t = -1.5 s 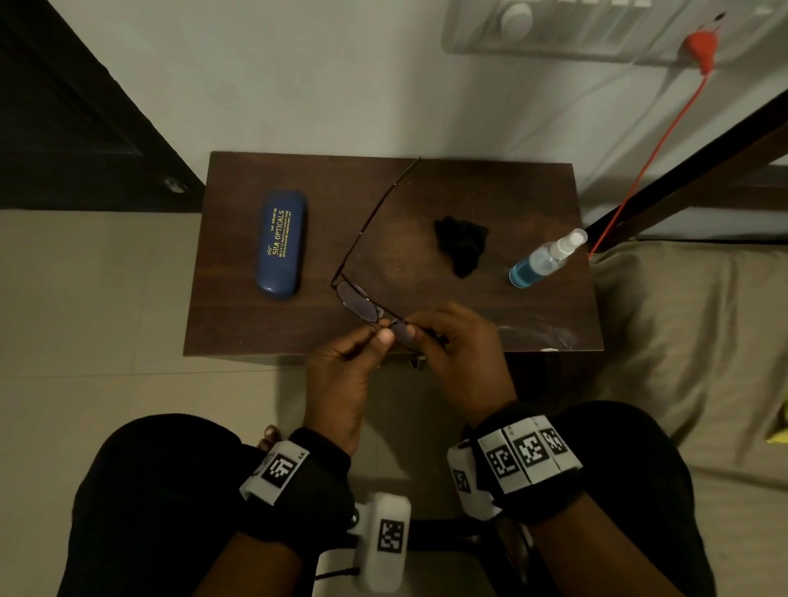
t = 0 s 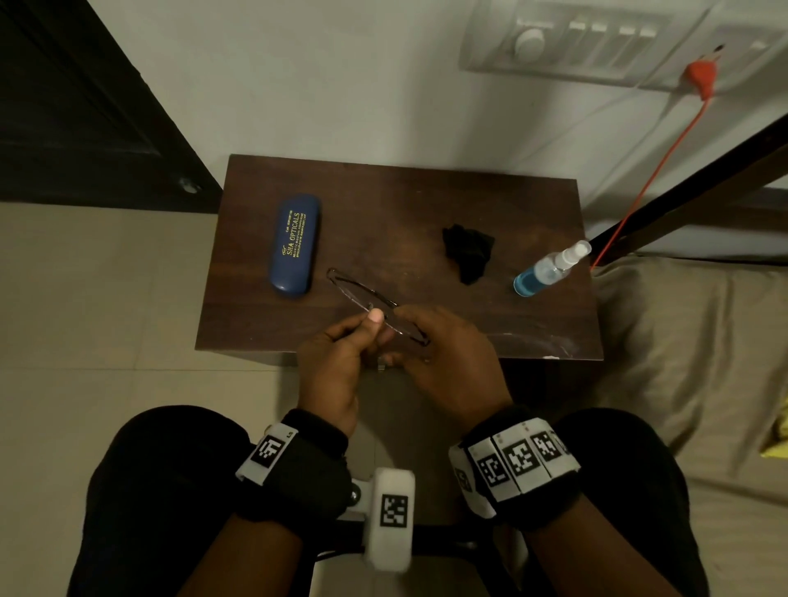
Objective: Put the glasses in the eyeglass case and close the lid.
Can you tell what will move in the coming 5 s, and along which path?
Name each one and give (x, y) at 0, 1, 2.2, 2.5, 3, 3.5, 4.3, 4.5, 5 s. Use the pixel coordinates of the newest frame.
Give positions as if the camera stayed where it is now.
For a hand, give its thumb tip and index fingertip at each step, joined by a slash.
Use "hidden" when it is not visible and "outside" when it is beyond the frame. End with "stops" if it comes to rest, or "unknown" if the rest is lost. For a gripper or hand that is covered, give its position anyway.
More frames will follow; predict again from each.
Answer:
thin-framed eyeglasses: (378, 308) (400, 292) (401, 300) stops
blue eyeglass case: (294, 244) (294, 244) (294, 244) (294, 238) (305, 241) (313, 239) (341, 266) (348, 253) (345, 243)
left hand: (379, 315)/(381, 315) (358, 305)/(362, 301) (345, 297)/(347, 295) (314, 275)/(274, 253) (291, 292)/(274, 262) (302, 275)/(281, 240) (310, 289)/(293, 231) (319, 292)/(300, 227) (322, 283)/(313, 246)
right hand: (389, 351)/(388, 314) (431, 280)/(435, 278) (450, 279)/(448, 278) (402, 254)/(401, 256) (335, 255)/(335, 256) (339, 247)/(330, 240) (353, 253)/(344, 252) (356, 223)/(345, 226) (352, 208)/(342, 208)

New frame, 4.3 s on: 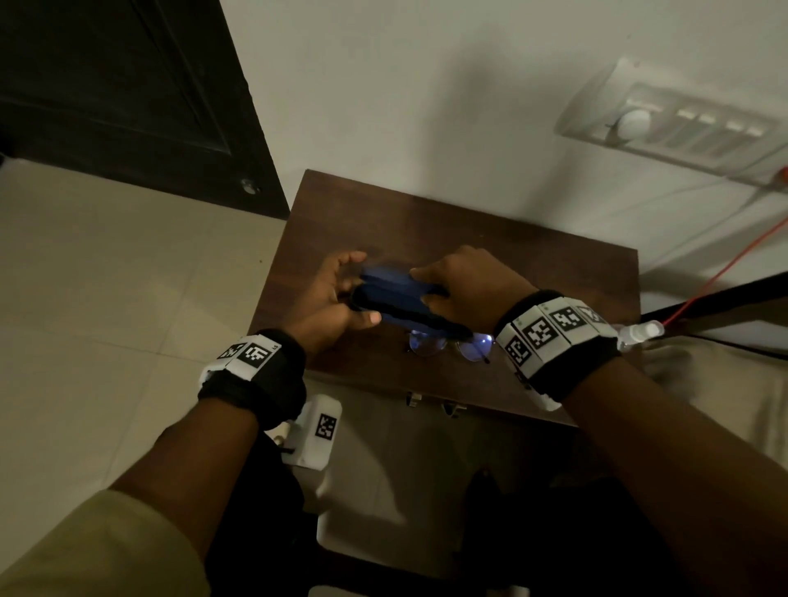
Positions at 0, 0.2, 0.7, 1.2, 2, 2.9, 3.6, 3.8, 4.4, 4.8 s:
thin-framed eyeglasses: (451, 345) (451, 345) (451, 345) (451, 345) (451, 343) (431, 285) (414, 285) (411, 294) stops
blue eyeglass case: (409, 303) (415, 290) (406, 276) (406, 267) (415, 268) (415, 268) (415, 268) (415, 268) (411, 277) (411, 281)
left hand: (373, 319)/(367, 259) (379, 323)/(372, 255) (376, 311)/(373, 273) (375, 309)/(368, 272) (404, 330)/(403, 322) (390, 279)/(397, 278) (371, 280)/(378, 273) (369, 290)/(375, 284) (366, 303)/(359, 297) (362, 310)/(363, 301)
right hand: (425, 293)/(413, 289) (430, 263)/(417, 262) (419, 242)/(407, 241) (438, 236)/(437, 215) (497, 343)/(497, 338) (474, 279)/(470, 280) (451, 281)/(450, 277) (453, 287)/(449, 289) (448, 244)/(446, 248) (429, 260)/(414, 253)

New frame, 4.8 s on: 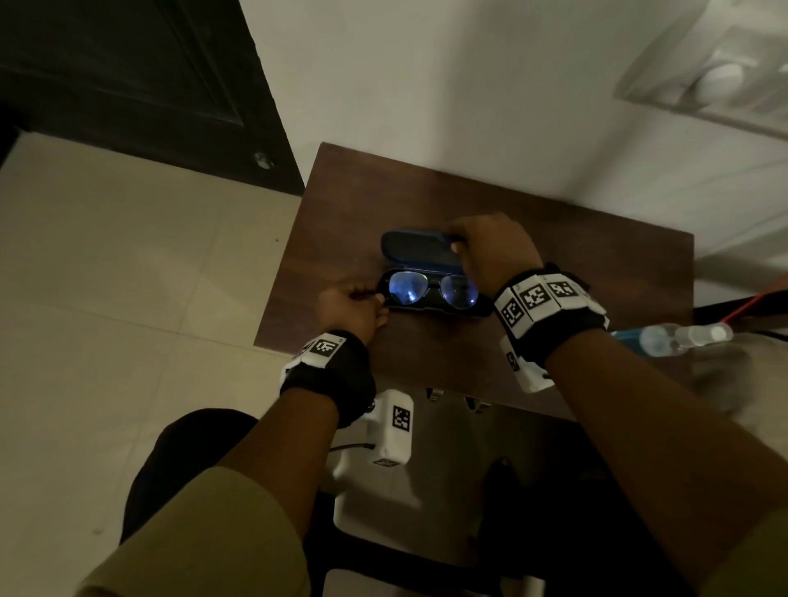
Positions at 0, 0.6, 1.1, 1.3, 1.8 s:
left hand: (381, 300)/(383, 290) (382, 289)/(379, 281) (401, 301)/(399, 255) (401, 290)/(404, 255) (395, 292)/(397, 262)
right hand: (457, 247)/(440, 239) (448, 317)/(437, 262) (459, 298)/(446, 261) (461, 302)/(457, 264) (467, 299)/(464, 263)

